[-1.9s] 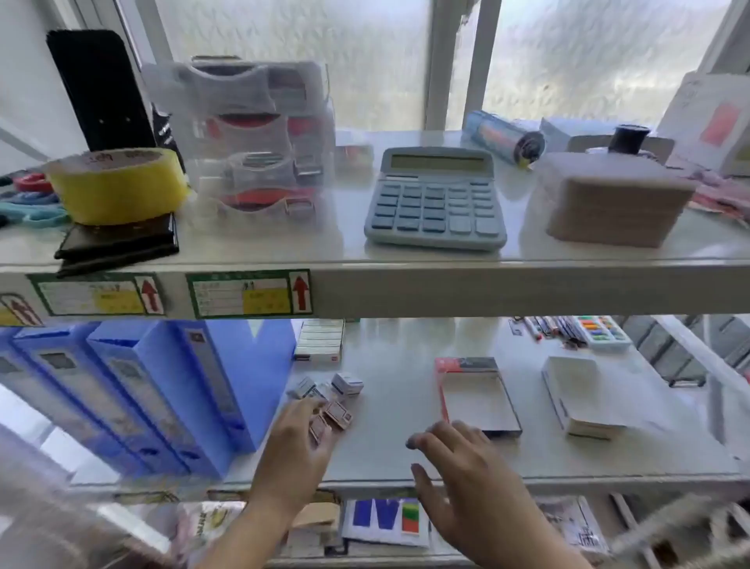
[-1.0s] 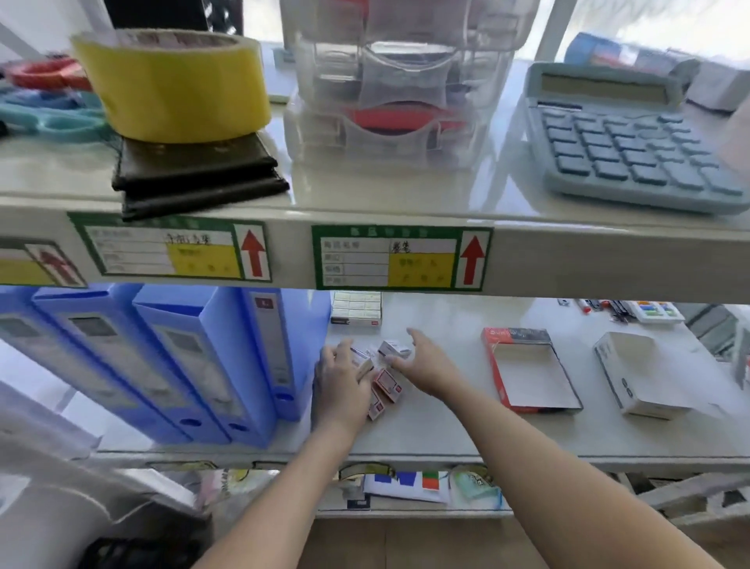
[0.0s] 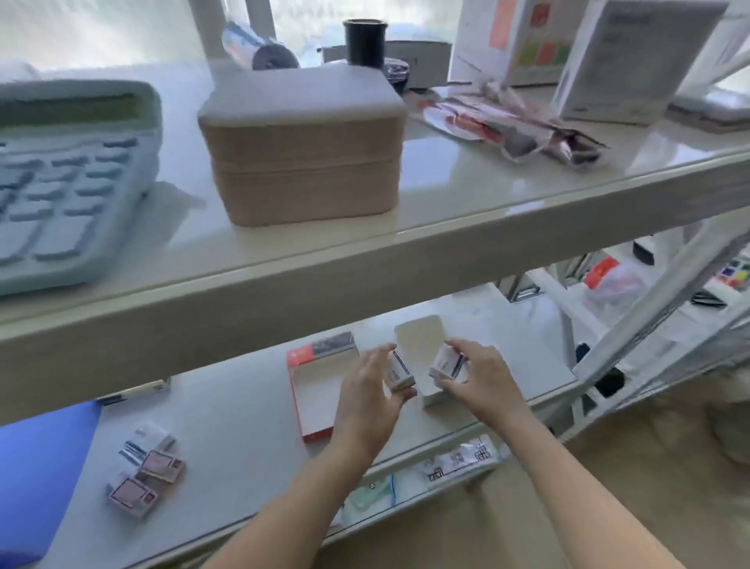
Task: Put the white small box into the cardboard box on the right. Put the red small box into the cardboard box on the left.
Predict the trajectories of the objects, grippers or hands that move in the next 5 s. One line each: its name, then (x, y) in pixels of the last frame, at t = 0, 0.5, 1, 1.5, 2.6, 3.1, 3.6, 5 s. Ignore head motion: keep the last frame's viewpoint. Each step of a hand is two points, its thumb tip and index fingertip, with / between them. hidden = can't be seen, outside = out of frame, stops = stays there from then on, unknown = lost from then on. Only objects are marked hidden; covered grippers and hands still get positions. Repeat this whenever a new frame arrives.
small white box with blue stripe: (446, 363) (437, 383) (415, 396) stops
small white box with blue stripe: (398, 370) (415, 379) (386, 358) stops
small white box with blue stripe: (122, 475) (122, 475) hidden hidden (90, 463) (361, 370) (411, 363) (394, 364)
small white box with blue stripe: (148, 442) (148, 442) (144, 445) (140, 448) (178, 410) (422, 360) (432, 379) (432, 377)
small red box: (134, 496) (134, 496) (134, 496) (134, 496) (134, 496) (134, 496) (134, 496) (157, 488)
small red box: (162, 466) (162, 466) (162, 466) (162, 466) (162, 466) (162, 466) (162, 466) (202, 452)
left hand: (417, 392)/(398, 347) (422, 395)/(418, 356) (175, 436)/(167, 414) (97, 486)/(124, 456) (122, 453)/(93, 438) (379, 369)/(360, 347) (396, 379)/(414, 335) (172, 492)/(138, 459)
right hand: (433, 377)/(446, 343) (425, 387)/(428, 352) (334, 409)/(330, 383) (171, 475)/(132, 424) (174, 420)/(181, 404) (410, 364)/(429, 336) (435, 385)/(441, 352) (195, 470)/(186, 424)

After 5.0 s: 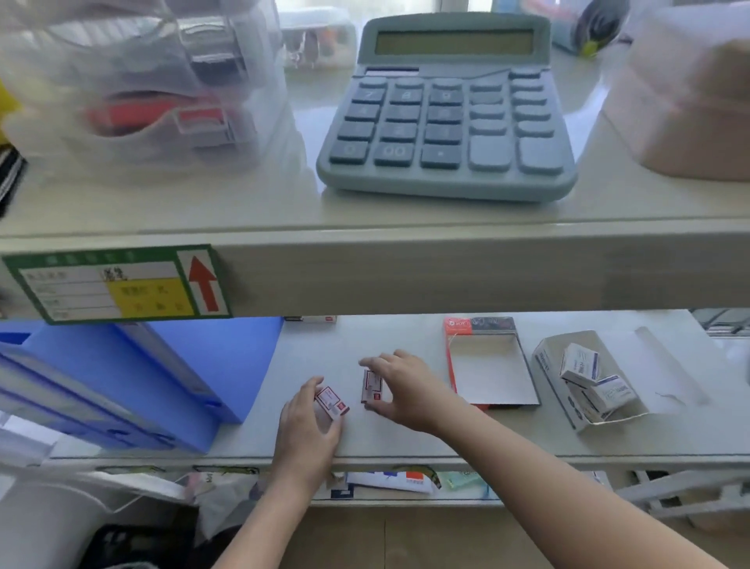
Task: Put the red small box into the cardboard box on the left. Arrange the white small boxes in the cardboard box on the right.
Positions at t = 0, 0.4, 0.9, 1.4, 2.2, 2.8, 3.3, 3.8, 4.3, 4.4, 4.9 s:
small white box with blue stripe: (611, 394) (611, 394) (611, 394) (611, 394) (611, 394) (611, 394) (611, 394) (611, 394) (611, 394) (611, 394) (581, 405)
small red box: (332, 402) (452, 357) (486, 370) (453, 384) (461, 381) stops
small red box: (371, 386) (508, 363) (514, 371) (480, 385) (476, 382) (475, 381) (476, 381) (483, 381) stops
shallow red cardboard box: (490, 364) (490, 364) (490, 364) (490, 364) (490, 364) (490, 364) (490, 364) (464, 376) (439, 375) stops
white cardboard box with open lid: (588, 381) (588, 381) (588, 381) (588, 381) (588, 381) (588, 381) (588, 381) (586, 370) (582, 383) (567, 388) (582, 394)
left hand: (345, 411)/(324, 373) (456, 374)/(446, 332) (480, 381)/(488, 340) (435, 395)/(449, 352) (464, 398)/(461, 359) (459, 396)/(460, 358) (457, 397)/(460, 359) (449, 430)/(447, 432) (429, 433)/(431, 415) (446, 421)/(449, 406) (522, 408)/(533, 395)
right hand: (366, 399)/(361, 357) (494, 372)/(499, 334) (514, 377)/(503, 348) (471, 396)/(470, 360) (466, 396)/(471, 352) (464, 396)/(464, 369) (463, 399)/(464, 366) (569, 397)/(568, 384) (572, 435)/(570, 433) (553, 441)/(552, 441) (539, 413)/(562, 385)

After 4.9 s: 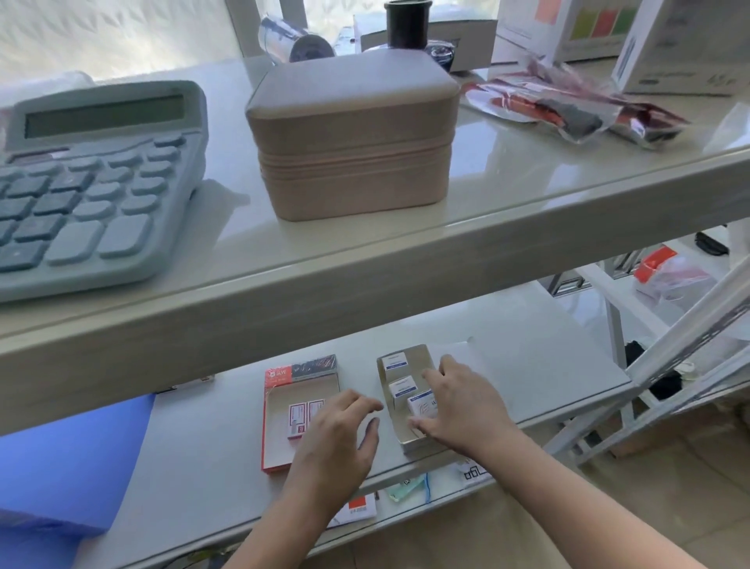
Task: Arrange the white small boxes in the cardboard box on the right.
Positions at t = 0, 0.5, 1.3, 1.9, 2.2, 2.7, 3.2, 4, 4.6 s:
small white box with blue stripe: hidden hidden (443, 416) (426, 428) (423, 427) stops
small white box with blue stripe: (395, 363) (395, 363) (395, 363) (395, 363) (395, 363) (395, 363) (395, 363) (406, 389) (404, 389)
small white box with blue stripe: (403, 388) (403, 388) (403, 388) (403, 388) (403, 388) (409, 384) (424, 376) (435, 369) (424, 380)
small white box with blue stripe: (424, 405) (438, 400) (467, 365) (445, 392) (440, 411) (439, 418) stops
left hand: (381, 422)/(389, 405) (403, 417)/(415, 400) (425, 417)/(445, 395) (443, 445)/(418, 415) (427, 445)/(416, 421) (407, 414)/(402, 397) (396, 406)/(394, 379) (410, 393)/(403, 373) (416, 394)/(399, 373)
right hand: (404, 419)/(426, 384) (420, 413)/(428, 392) (458, 383)/(458, 337) (445, 408)/(422, 371) (452, 414)/(424, 402) (397, 389)/(415, 366) (437, 397)/(434, 365) (432, 390)/(439, 367) (426, 395)/(434, 383)

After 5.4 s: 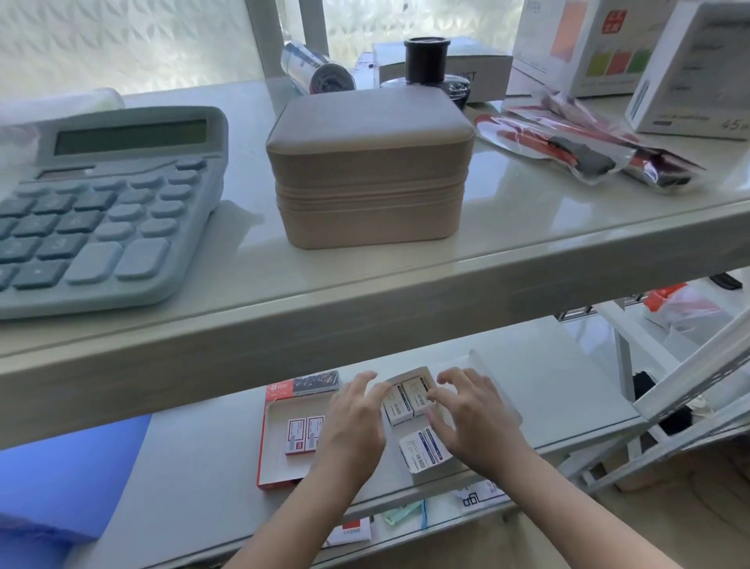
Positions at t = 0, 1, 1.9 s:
shallow red cardboard box: (298, 429) (308, 430) (304, 390)
white cardboard box with open lid: (418, 422) (372, 412) (363, 381)
left hand: (376, 403)/(389, 381) (326, 489)/(331, 450) (288, 434)/(270, 390)
right hand: (428, 413)/(430, 404) (405, 475)/(392, 442) (390, 413)/(393, 411)

